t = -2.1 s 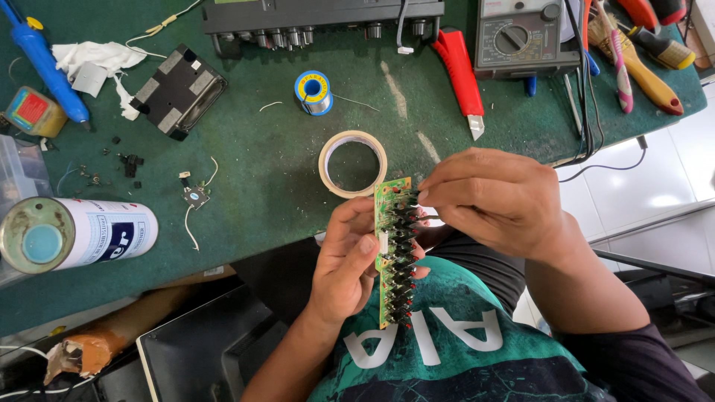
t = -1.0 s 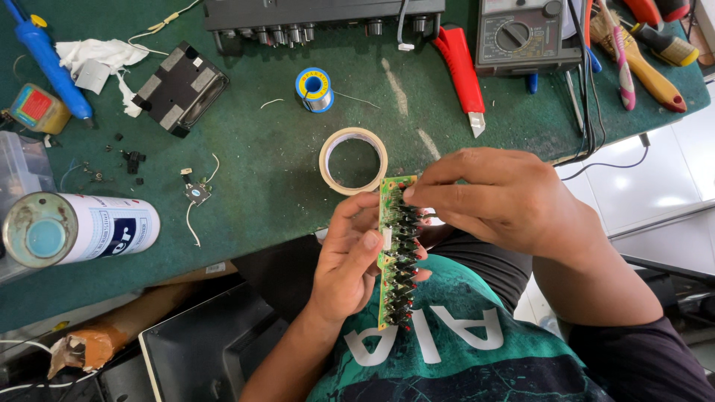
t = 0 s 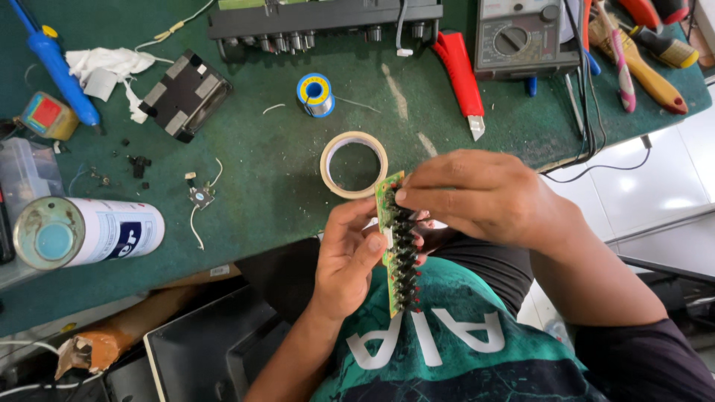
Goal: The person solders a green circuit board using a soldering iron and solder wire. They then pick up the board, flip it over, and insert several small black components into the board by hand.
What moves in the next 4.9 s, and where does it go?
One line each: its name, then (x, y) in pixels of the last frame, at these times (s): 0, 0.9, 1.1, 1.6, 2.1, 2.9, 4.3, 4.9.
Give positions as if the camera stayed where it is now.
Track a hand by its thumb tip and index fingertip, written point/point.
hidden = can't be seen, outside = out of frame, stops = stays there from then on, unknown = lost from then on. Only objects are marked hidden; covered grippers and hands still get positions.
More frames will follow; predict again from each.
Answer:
green circuit board with black switches: (399, 243) (400, 175) (403, 181) stops
left hand: (379, 240)/(376, 204) (337, 209)/(319, 178) (343, 210)/(319, 179) (348, 208)/(338, 184) (347, 203)/(354, 186) (340, 200)/(342, 190) (342, 205)/(348, 173) (349, 212)/(357, 172)
right hand: (426, 210)/(404, 195) (440, 175)/(454, 155) (442, 177)/(457, 150) stops

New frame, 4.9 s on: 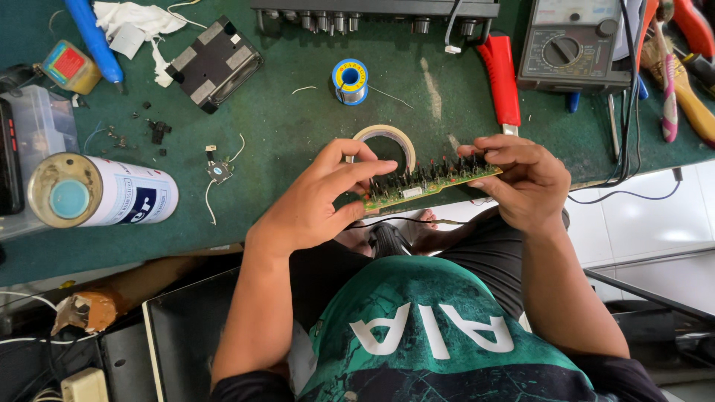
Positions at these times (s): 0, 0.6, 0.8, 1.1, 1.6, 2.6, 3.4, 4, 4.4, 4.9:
green circuit board with black switches: (431, 185) (431, 186) (431, 186) (431, 186) (431, 184) (433, 180) (423, 154) (405, 149) (399, 150) (394, 153)
left hand: (373, 206)/(388, 167) (371, 205)/(394, 161) (375, 207)/(403, 165) (370, 206)/(401, 168) (372, 202)/(392, 161) (376, 192)/(383, 158) (352, 169)/(350, 152) (343, 159)/(342, 148) (336, 161)/(335, 150) (331, 167)/(329, 155)
right hand: (469, 183)/(493, 159) (467, 183)/(490, 159) (467, 183)/(489, 159) (466, 183)/(489, 160) (468, 184)/(489, 159) (468, 182)/(491, 157) (472, 151)/(484, 128) (453, 140)/(458, 119) (445, 145)/(447, 125) (442, 150)/(445, 124)

